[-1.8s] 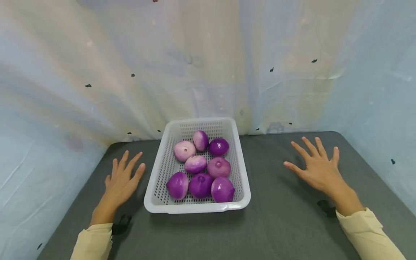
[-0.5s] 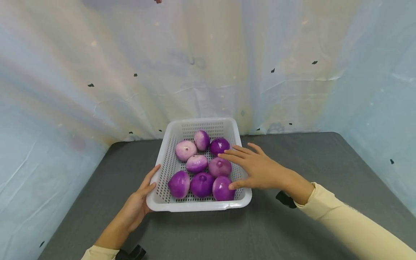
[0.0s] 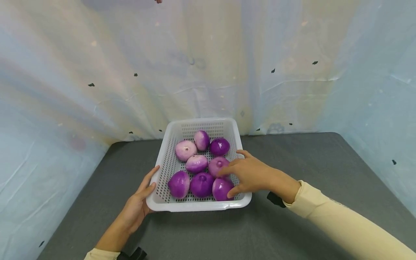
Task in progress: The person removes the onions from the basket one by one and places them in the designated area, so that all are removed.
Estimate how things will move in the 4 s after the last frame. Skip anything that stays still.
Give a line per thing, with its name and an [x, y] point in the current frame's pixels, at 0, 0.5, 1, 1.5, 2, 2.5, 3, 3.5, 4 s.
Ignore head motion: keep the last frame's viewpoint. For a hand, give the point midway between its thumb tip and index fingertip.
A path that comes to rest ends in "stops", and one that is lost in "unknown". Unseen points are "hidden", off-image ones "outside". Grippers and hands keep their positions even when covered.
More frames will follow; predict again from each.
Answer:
dark purple onion: [223, 189] [221, 189] [219, 191] [219, 176] [223, 168] [229, 159] [239, 154] [249, 152] [258, 148]
right hand: [220, 188] [214, 186] [216, 193] [214, 177] [219, 166] [225, 159] [235, 154] [246, 151] [254, 146]

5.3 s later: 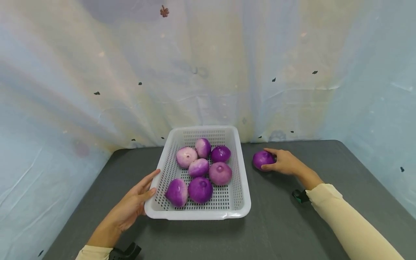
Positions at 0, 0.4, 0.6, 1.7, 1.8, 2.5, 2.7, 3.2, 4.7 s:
right hand: [261, 159] [261, 159] [261, 159] [242, 157] [239, 159] [216, 171] [215, 172] [216, 178] [211, 175]

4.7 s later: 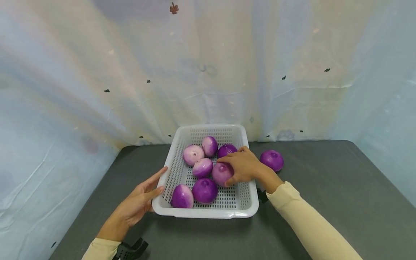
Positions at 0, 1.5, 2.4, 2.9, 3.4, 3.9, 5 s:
pinkish purple onion: [223, 174] [221, 172] [227, 167] [241, 165] [264, 172] [273, 174] [290, 162]
right hand: [218, 174] [216, 171] [221, 166] [237, 165] [259, 171] [269, 173] [287, 162]

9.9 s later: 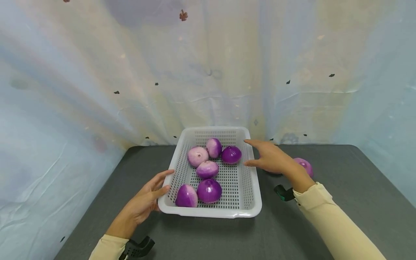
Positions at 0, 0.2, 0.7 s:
right hand: [242, 152] [232, 158] [210, 157]

